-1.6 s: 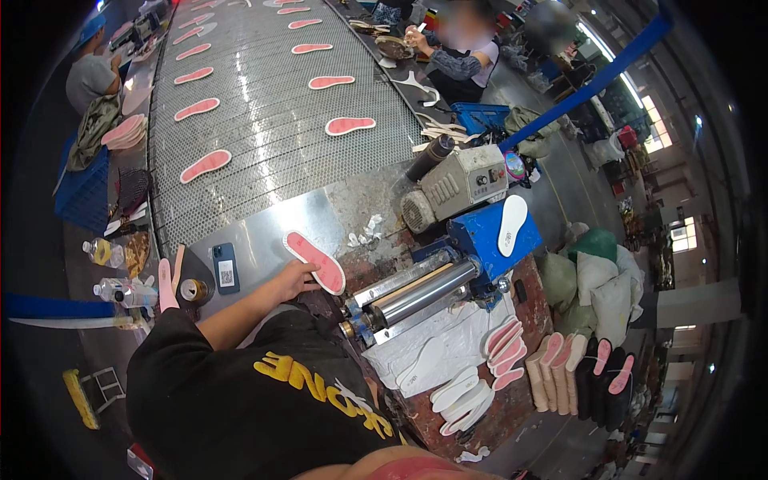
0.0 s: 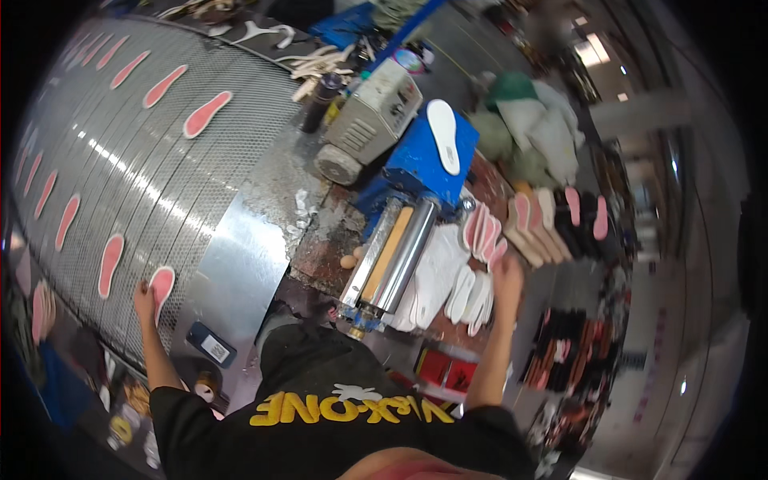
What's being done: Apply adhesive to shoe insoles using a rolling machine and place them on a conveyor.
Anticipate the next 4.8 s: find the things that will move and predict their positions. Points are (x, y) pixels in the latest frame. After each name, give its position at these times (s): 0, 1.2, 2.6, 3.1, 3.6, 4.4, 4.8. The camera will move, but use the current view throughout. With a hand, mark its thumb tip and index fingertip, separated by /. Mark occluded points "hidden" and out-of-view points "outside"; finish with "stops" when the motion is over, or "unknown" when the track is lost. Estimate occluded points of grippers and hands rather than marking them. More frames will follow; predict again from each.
pink and white insole: (160, 292) (134, 287) stops
pink and white insole: (444, 136) (438, 288) (234, 255) (225, 222) (245, 133) stops
pink and white insole: (427, 292) (427, 292) (427, 292) (427, 292) (426, 290) (425, 287) (448, 290)
left hand: (150, 285)/(145, 279) (310, 252)/(322, 221) (192, 266)/(220, 256) (188, 228)/(208, 223) (210, 182)/(220, 187) (270, 265)/(273, 266) (314, 248)/(314, 235)
right hand: (500, 264)/(501, 262) (466, 300)/(462, 291) (388, 342)/(384, 341) (372, 361)/(367, 359) (369, 372)/(365, 371) (407, 308)/(424, 308) (446, 315)/(460, 299)

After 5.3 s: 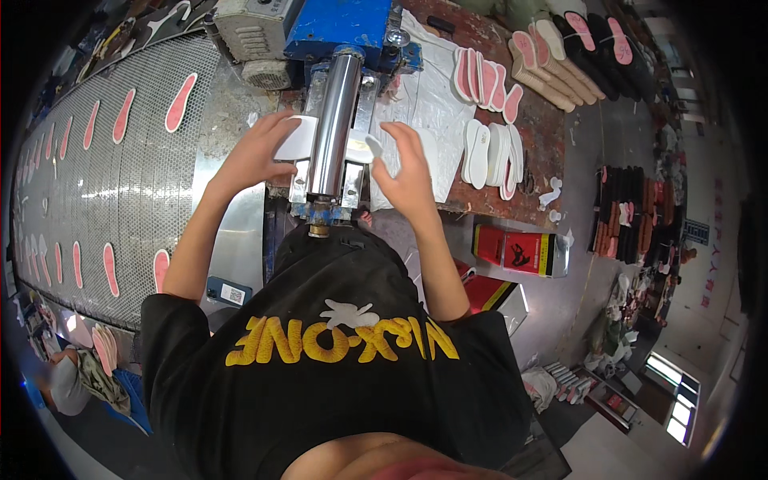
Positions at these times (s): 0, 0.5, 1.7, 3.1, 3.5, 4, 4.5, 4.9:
pink and white insole: (314, 139) (227, 177) (220, 207) (227, 201) (228, 202) (218, 211) (186, 274) (180, 269)
left hand: (291, 166)/(300, 118) (230, 199)/(229, 173) (218, 210)/(226, 194) (218, 209)/(227, 195) (219, 209)/(227, 195) (213, 216)/(222, 199) (190, 282)/(200, 271) (173, 277)/(171, 279)
right hand: (381, 160)/(388, 127) (406, 215)/(405, 213) (393, 224)/(391, 226) (387, 225)/(386, 229) (387, 225)/(389, 228) (394, 215)/(394, 217) (389, 211)/(391, 217) (396, 234)/(396, 235)

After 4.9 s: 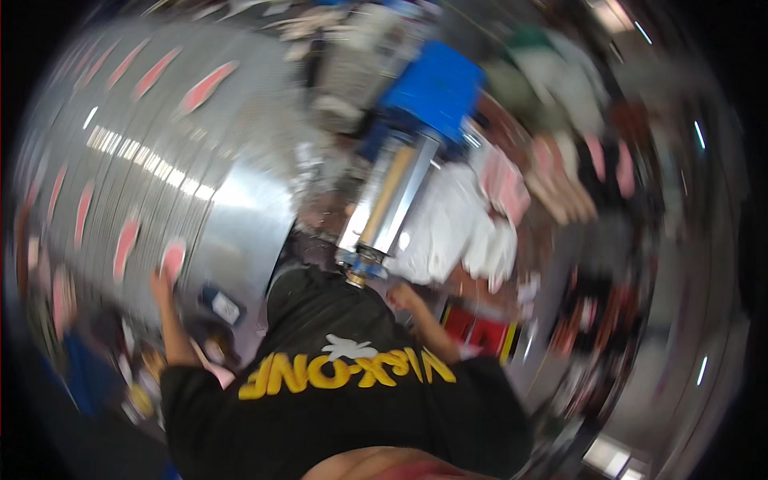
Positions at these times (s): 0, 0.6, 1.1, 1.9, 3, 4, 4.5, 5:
pink and white insole: (173, 260) (174, 264) (179, 268) (146, 264) stops
stack of insoles: hidden (487, 171) (487, 171) (487, 171) (490, 182) (449, 94) (422, 77) (439, 86)
left hand: (163, 265)/(159, 265) (167, 254)/(162, 255) (176, 265)/(164, 262) (283, 357)/(280, 358) (253, 352)/(244, 356) (424, 83)/(415, 85) (407, 67)/(387, 58) (495, 128)/(486, 110)
right hand: (388, 298)/(388, 298) (371, 300)/(371, 303) (408, 278)/(405, 280) (485, 176)/(490, 177) (490, 187)/(492, 180) (505, 250)/(481, 237) (480, 185)/(498, 183) (485, 181)/(486, 181)

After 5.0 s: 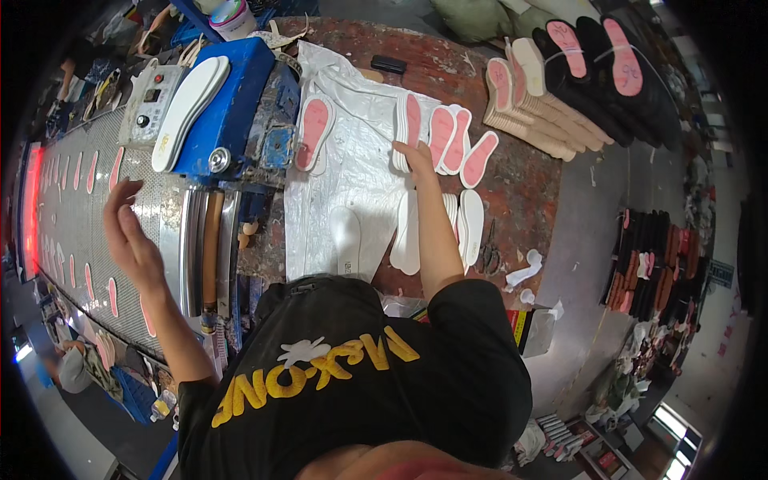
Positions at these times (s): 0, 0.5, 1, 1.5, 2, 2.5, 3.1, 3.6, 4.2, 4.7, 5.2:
pink and white insole: hidden hidden hidden (227, 51) (302, 251) (213, 237) (160, 233) (154, 180) (138, 158) stops
pink and white insole: (346, 242) (346, 242) (346, 242) (346, 242) hidden hidden hidden hidden hidden (342, 238) (231, 271)
stack of insoles: (408, 130) (248, 285) (146, 190) (188, 106) stops
left hand: (126, 205)/(129, 179) (185, 273)/(194, 219) (72, 231)/(73, 193) (167, 265)/(166, 251) (180, 260)/(176, 232) (179, 267)/(171, 240) (143, 253)/(154, 250) (131, 198)/(138, 196) (153, 225)/(155, 220) (177, 259)/(174, 241) (183, 270)/(181, 234)
right hand: (398, 145)/(410, 141) (279, 328)/(253, 292) (175, 247)/(148, 207) (193, 107)/(223, 76) (324, 283)/(306, 259) (232, 274)/(224, 241) (338, 261)/(348, 246) (350, 352)/(354, 351) (377, 282)/(391, 276) (348, 260)/(370, 254) (281, 278)/(277, 249)

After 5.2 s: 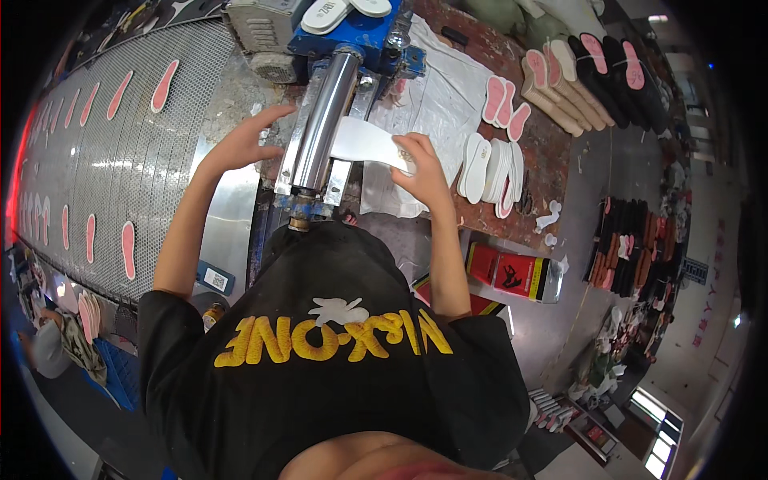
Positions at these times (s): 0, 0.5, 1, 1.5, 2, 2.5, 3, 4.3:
pink and white insole: (370, 144) (275, 127) (219, 193) (175, 237) (168, 252) (170, 252) (169, 251) (139, 250)
pink and white insole: hidden hidden hidden hidden hidden outside (403, 13) (196, 178)
left hand: (277, 152)/(293, 108) (262, 141)/(266, 100) (229, 200)/(231, 181) (178, 239)/(184, 228) (172, 263)/(172, 261) (164, 252)/(161, 253) (162, 240)/(157, 237) (182, 188)/(205, 184)
right hand: (400, 171)/(406, 140) (404, 214)/(404, 210) (397, 242)/(394, 240) (399, 227)/(396, 224) (450, 185)/(452, 179) (378, 5)/outside (425, 57)/(438, 25) (393, 255)/(388, 250)

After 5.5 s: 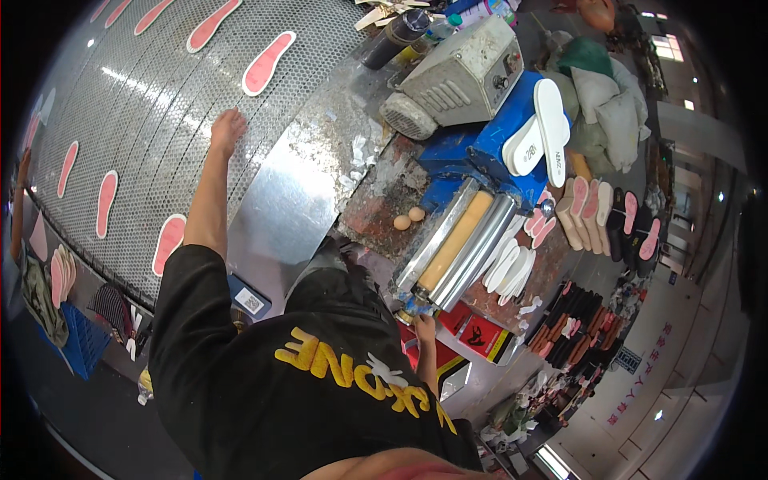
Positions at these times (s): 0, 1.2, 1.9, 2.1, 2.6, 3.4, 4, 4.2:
pink and white insole: hidden (547, 121) (520, 242) (476, 260) (421, 220) (259, 122) (305, 74) (320, 71)
left hand: (235, 105)/(237, 108) (297, 179)/(290, 160) (364, 225)/(367, 206) (409, 242)/(432, 211) (385, 217)/(429, 195) (223, 139)/(247, 140) (274, 87)/(280, 89) (292, 90)/(296, 88)
right hand: (414, 315)/(411, 315) (543, 160)/(562, 158) (527, 279)/(542, 256) (490, 289)/(503, 267) (444, 281)/(450, 264) (405, 311)/(401, 307) (394, 331)/(392, 323) (389, 332)/(389, 325)

